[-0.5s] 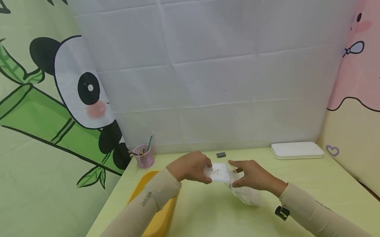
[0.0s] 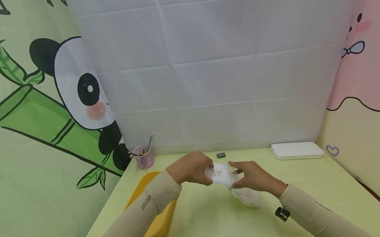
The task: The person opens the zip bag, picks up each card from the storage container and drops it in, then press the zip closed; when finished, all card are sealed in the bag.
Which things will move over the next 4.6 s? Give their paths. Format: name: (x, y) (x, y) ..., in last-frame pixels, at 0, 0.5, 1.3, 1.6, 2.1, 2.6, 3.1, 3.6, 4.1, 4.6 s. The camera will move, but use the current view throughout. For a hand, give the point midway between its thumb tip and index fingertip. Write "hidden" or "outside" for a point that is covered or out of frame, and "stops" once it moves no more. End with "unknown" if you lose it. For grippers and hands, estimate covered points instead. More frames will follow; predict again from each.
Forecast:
clear zip bag: (244, 191) (243, 191) (242, 190) (241, 190) (241, 190) (234, 188) (223, 179) (226, 180) (224, 183) (225, 183)
white card with writing: (220, 174) (223, 177) (230, 179) hidden hidden hidden hidden hidden hidden hidden
left hand: (204, 176) (206, 179) (218, 181) (216, 181) (217, 181) (216, 171) (210, 167) (213, 165) (216, 168) (211, 169)
right hand: (224, 174) (223, 174) (223, 173) (223, 173) (223, 172) (220, 170) (222, 170) (221, 165) stops

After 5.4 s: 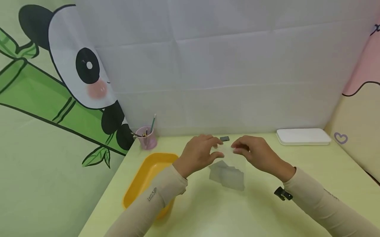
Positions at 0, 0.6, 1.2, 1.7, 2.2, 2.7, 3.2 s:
clear zip bag: (227, 169) (225, 170) (227, 166) (229, 159) (229, 166) (234, 189) (237, 197)
left hand: (215, 152) (221, 152) (221, 150) (218, 150) (215, 156) (214, 163) (218, 188)
right hand: (228, 150) (229, 148) (226, 145) (228, 144) (229, 153) (229, 160) (232, 173)

